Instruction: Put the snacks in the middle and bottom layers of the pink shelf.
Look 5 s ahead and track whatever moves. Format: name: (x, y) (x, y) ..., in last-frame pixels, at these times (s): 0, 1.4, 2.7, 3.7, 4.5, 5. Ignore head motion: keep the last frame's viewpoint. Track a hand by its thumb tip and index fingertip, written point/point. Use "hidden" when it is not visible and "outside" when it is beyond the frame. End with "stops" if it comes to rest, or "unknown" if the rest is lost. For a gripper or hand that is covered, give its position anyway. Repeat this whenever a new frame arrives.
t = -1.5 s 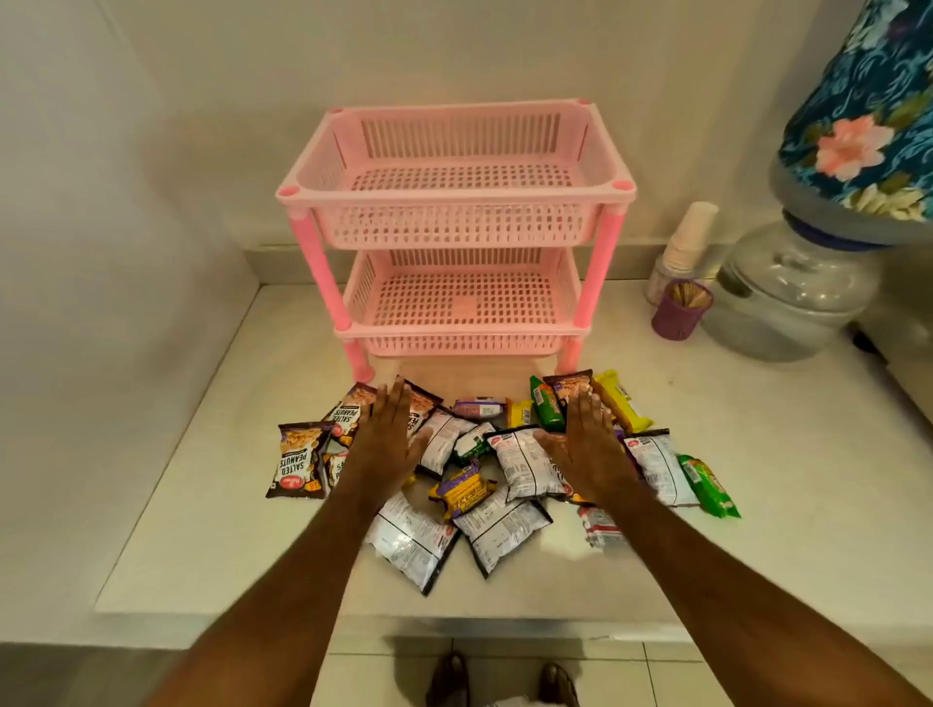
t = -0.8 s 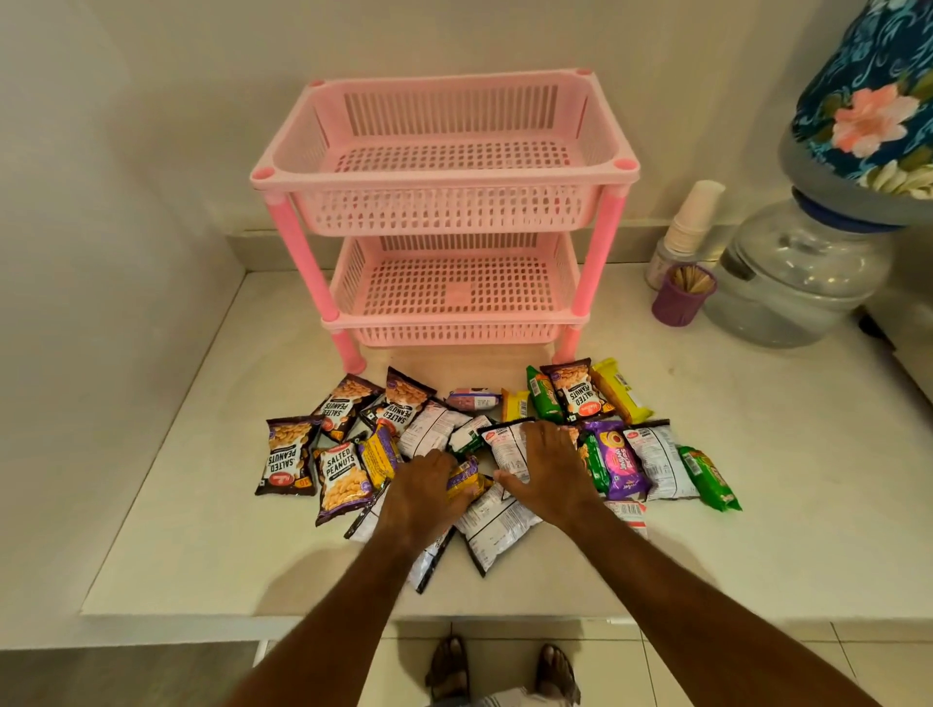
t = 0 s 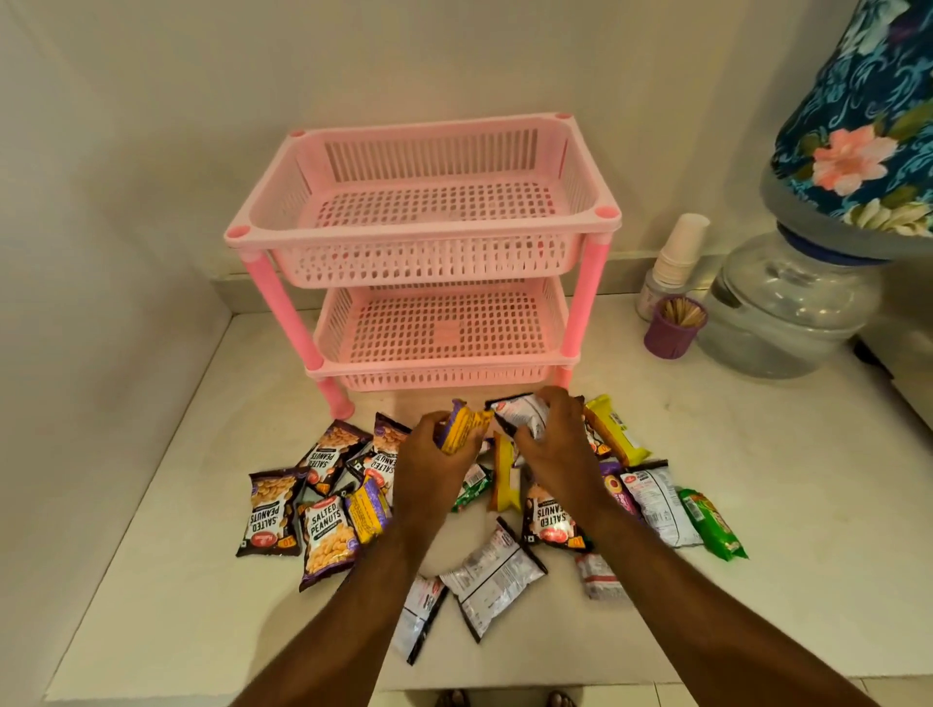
yellow and purple biscuit pack: (462, 427) (494, 323) stops
silver-backed peanut packet: (520, 414) (537, 331) stops
green and white biscuit pack: (472, 485) (472, 485) (456, 455) (423, 315) (444, 345) (444, 345)
yellow biscuit pack: (506, 472) (506, 472) (504, 452) (453, 307) (472, 351) (475, 341)
left hand: (483, 423)/(461, 418) (479, 369)/(478, 351) (471, 463)/(447, 443) (431, 315)/(410, 304) (418, 342)/(418, 328) (425, 469)/(411, 446)
right hand: (519, 424)/(534, 392) (516, 394)/(514, 364) (487, 470)/(510, 432) (446, 309)/(452, 312) (460, 348)/(460, 338) (469, 450)/(456, 420)

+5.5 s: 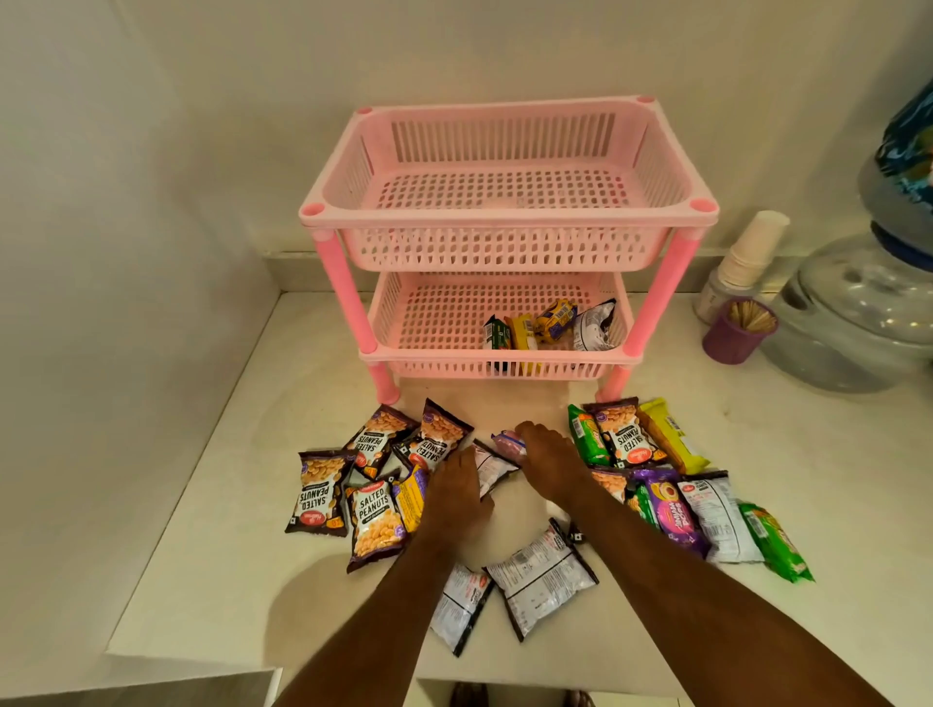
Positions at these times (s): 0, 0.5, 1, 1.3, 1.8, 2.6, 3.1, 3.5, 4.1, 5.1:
silver-backed peanut packet: (488, 466) (473, 398) (426, 310) (433, 305) (435, 319) (438, 339) stops
purple and pink biscuit pack: (510, 445) (528, 390) (461, 309) (460, 313) (472, 335) stops
salted peanuts packet: (434, 439) (434, 439) (434, 439) (434, 439) (434, 439) (434, 439) (457, 427) (455, 392) (499, 299) (540, 301)
green biscuit pack: (586, 436) (586, 436) (586, 436) (586, 436) (586, 436) (586, 436) (574, 421) (544, 409) (548, 304) (577, 294)
left hand: (490, 490)/(470, 442) (463, 415)/(455, 381) (421, 321)/(413, 299) (429, 310)/(423, 301) (432, 326)/(439, 328) (443, 445)/(428, 409) (457, 438)/(447, 393) (468, 401)/(442, 362) (505, 284)/(486, 271) (549, 321)/(536, 293)
right hand: (519, 453)/(520, 431) (517, 396)/(533, 368) (460, 309)/(472, 315) (452, 303)/(453, 314) (477, 335)/(470, 334) (549, 456)/(553, 432) (575, 445)/(583, 416) (541, 434)/(549, 400) (545, 321)/(544, 317) (568, 324)/(574, 283)

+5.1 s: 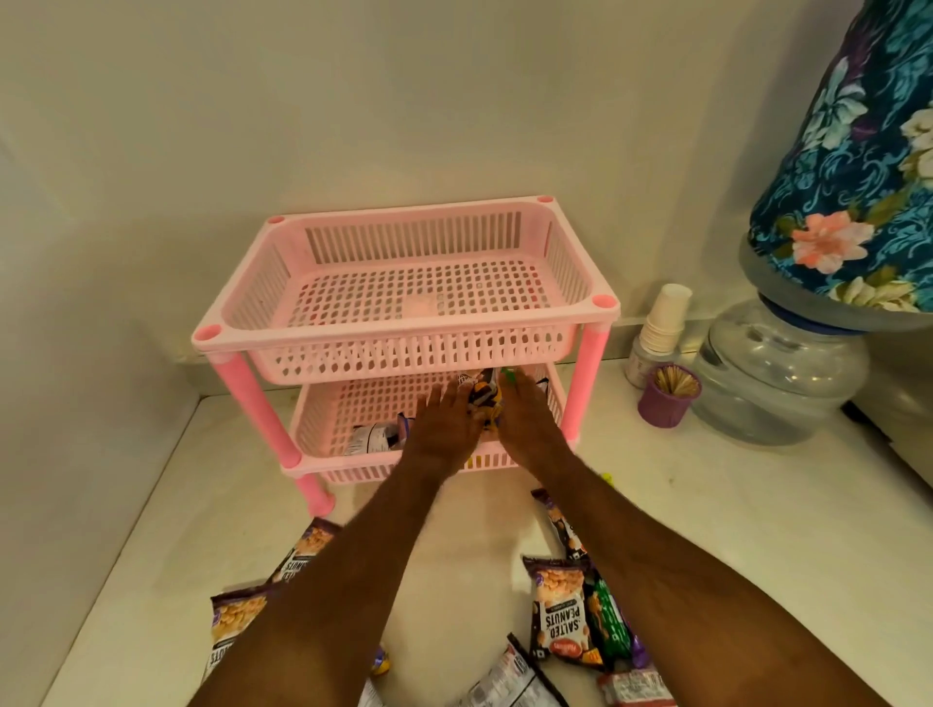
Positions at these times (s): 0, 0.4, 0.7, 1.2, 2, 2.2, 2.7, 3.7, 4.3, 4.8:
silver-backed peanut packet: (510, 682) (510, 682) (510, 682) (510, 682) (509, 700) (503, 680) (429, 501) (397, 393) (388, 397) (388, 397)
salted peanuts packet: (563, 611) (563, 611) (563, 611) (563, 611) (548, 609) (548, 595) (499, 478) (429, 397) (434, 391) (434, 391)
left hand: (482, 412)/(467, 382) (477, 495)/(464, 445) (460, 558)/(447, 513) (440, 603)/(428, 560) outside/(501, 661) (518, 701)/(495, 644) (429, 498)/(425, 488) (402, 391)/(378, 362) (423, 462)/(414, 432) (395, 592)/(359, 554)
right hand: (502, 412)/(503, 370) (499, 487)/(492, 446) (508, 537)/(506, 497) (505, 609)/(509, 572) (547, 661)/(530, 570) (549, 630)/(528, 561) (490, 525)/(490, 459) (427, 413)/(433, 358) (445, 453)/(448, 418) (476, 555)/(478, 515)

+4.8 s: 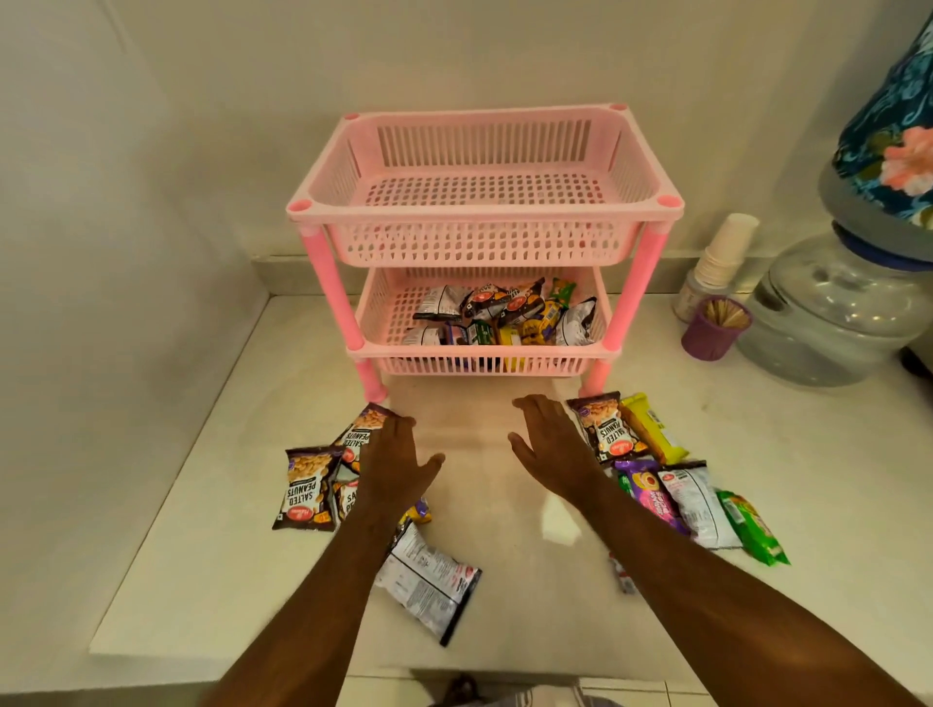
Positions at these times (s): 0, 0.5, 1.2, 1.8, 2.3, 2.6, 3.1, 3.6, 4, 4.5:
yellow and purple biscuit pack: (415, 513) (416, 491) (429, 462) (416, 331) (413, 288) (420, 292) (409, 295) stops
silver-backed peanut packet: (427, 582) (427, 582) (439, 577) (494, 432) (482, 365) (478, 367) (456, 314) (394, 318) stops
left hand: (440, 460)/(410, 428) (443, 508)/(408, 455) (436, 478)/(433, 432) (428, 333)/(405, 306) (418, 289)/(401, 267) (420, 289)/(416, 271) (397, 370)/(391, 334) (389, 390)/(375, 352) (389, 379)/(377, 338) (395, 384)/(380, 341)
right hand: (514, 438)/(518, 407) (448, 532)/(464, 499) (453, 569)/(467, 558) (500, 434)/(517, 436) (490, 363)/(500, 359) (487, 361)/(496, 357) (460, 321)/(468, 311) (409, 330)/(403, 302) (387, 339)/(391, 336) (401, 332)/(405, 322)

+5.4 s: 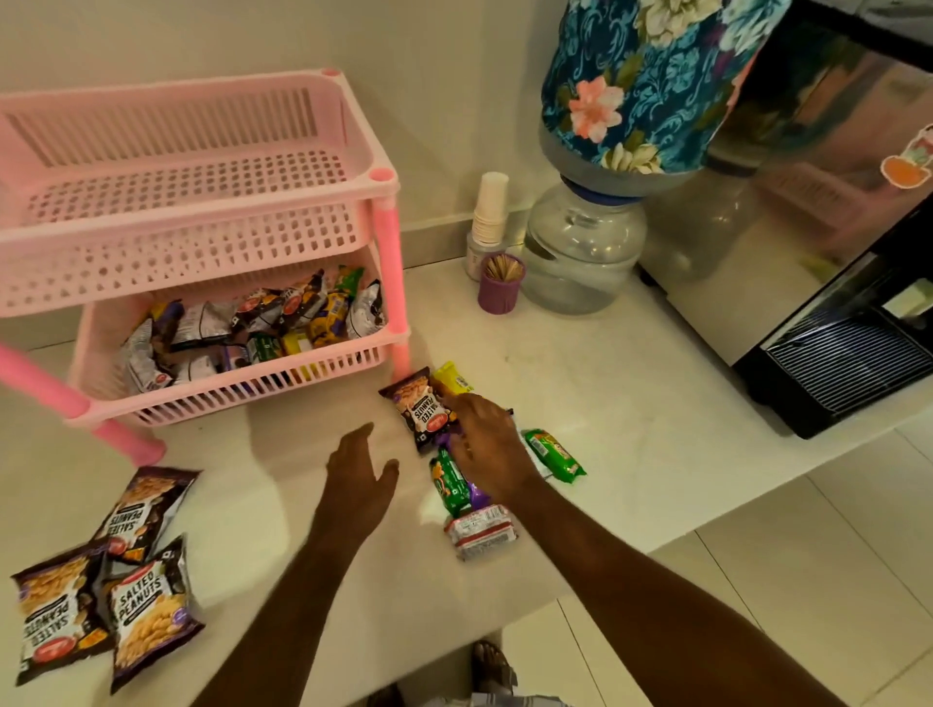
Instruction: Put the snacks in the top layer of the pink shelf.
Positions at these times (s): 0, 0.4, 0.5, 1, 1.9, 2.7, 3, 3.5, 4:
silver-backed peanut packet: (506, 442) (506, 442) (506, 442) (521, 454) (452, 338) (217, 137) (259, 181) (269, 203) (268, 206)
bright green biscuit pack: (554, 455) (554, 455) (540, 446) (547, 449) (501, 308) (297, 101) (316, 150) (328, 174) (339, 195)
left hand: (397, 464)/(374, 429) (467, 476)/(447, 436) (481, 478)/(467, 430) (530, 463)/(498, 419) (466, 341)/(438, 300) (180, 99)/(151, 66) (241, 163)/(210, 166) (226, 175)/(204, 193) (256, 351)/(245, 332)
right hand: (459, 437)/(452, 399) (520, 455)/(524, 413) (529, 461)/(532, 418) (556, 468)/(556, 429) (495, 334)/(504, 279) (296, 122)/(278, 88) (303, 157)/(310, 157) (274, 149)/(299, 167) (389, 282)/(408, 299)

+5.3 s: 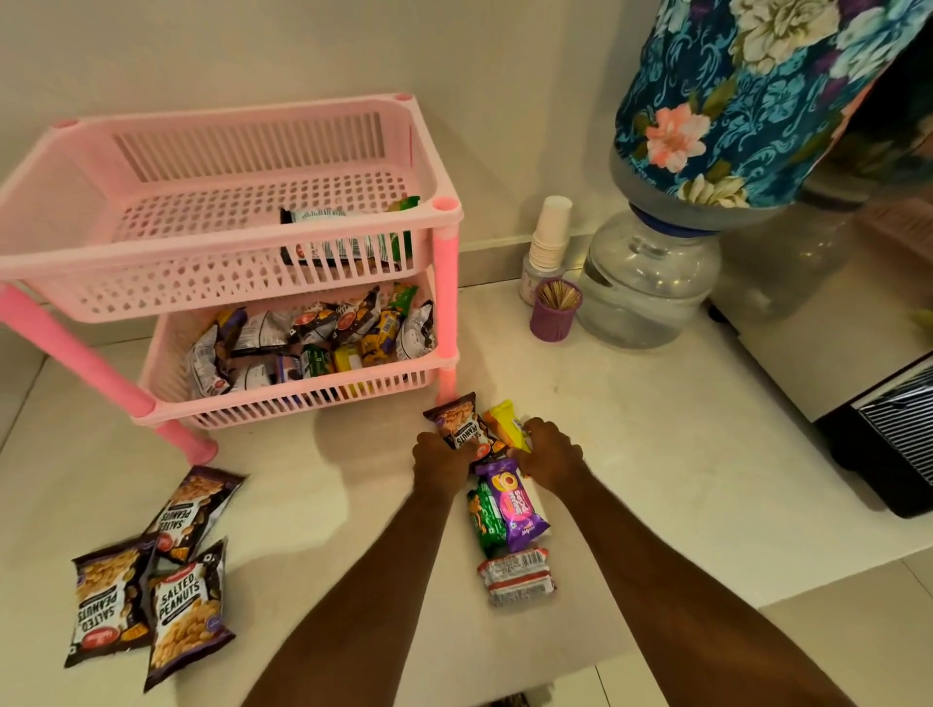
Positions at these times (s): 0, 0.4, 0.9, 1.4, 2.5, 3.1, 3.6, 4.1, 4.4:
salted peanuts packet: (462, 427) (459, 433) (372, 405) (74, 218) (116, 244) (118, 250) stops
long yellow biscuit pack: (507, 426) (506, 425) (445, 394) (300, 261) (195, 228) (212, 247) (227, 263) stops
left hand: (477, 443)/(441, 444) (470, 454)/(454, 453) (364, 425)/(362, 421) (67, 258)/(71, 260) (85, 200)/(85, 226) (140, 210)/(128, 196) (377, 410)/(355, 355) (466, 506)/(447, 467) (498, 530)/(477, 493)
right hand: (510, 449)/(526, 426) (516, 443)/(523, 420) (455, 412)/(445, 375) (320, 298)/(308, 239) (222, 224)/(205, 210) (225, 175)/(215, 146) (445, 377)/(444, 363) (521, 489)/(527, 467) (510, 518)/(521, 487)

